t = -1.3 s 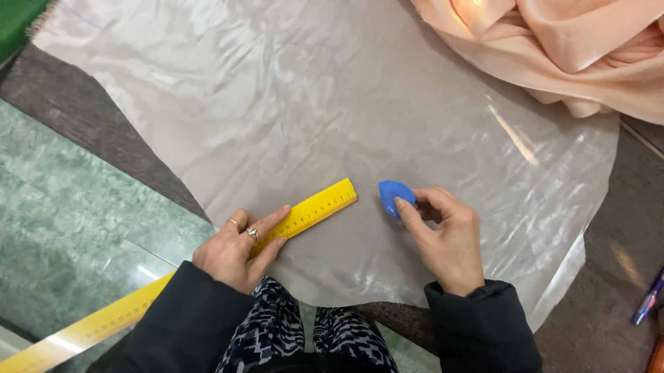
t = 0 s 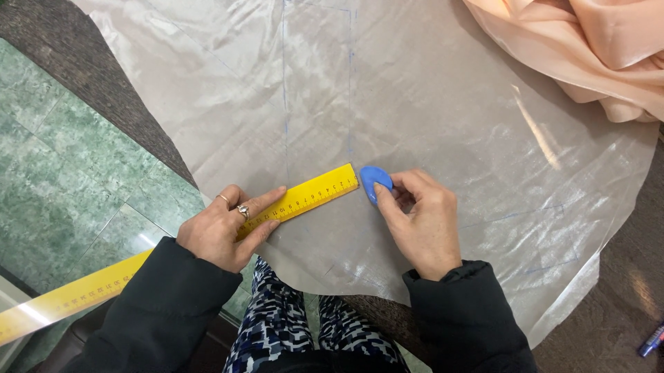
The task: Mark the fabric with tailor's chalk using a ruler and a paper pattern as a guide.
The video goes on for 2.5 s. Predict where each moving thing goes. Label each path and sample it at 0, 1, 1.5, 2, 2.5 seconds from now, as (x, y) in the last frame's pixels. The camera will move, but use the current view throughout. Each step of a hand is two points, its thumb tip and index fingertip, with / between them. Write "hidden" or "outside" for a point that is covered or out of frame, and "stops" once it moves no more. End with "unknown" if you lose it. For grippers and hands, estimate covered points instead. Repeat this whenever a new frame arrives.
long yellow ruler: (292, 203) (299, 223) (304, 225) (303, 226) (300, 231)
blue tailor's chalk: (375, 182) (396, 189) (393, 189) (377, 192) (398, 203)
left hand: (273, 225)/(281, 189) (283, 250)/(286, 213) (288, 250)/(291, 215) (287, 253)/(293, 215) (284, 260)/(280, 223)
right hand: (377, 186)/(379, 187) (400, 194)/(402, 195) (397, 196)/(400, 194) (379, 198)/(382, 198) (402, 209)/(406, 215)

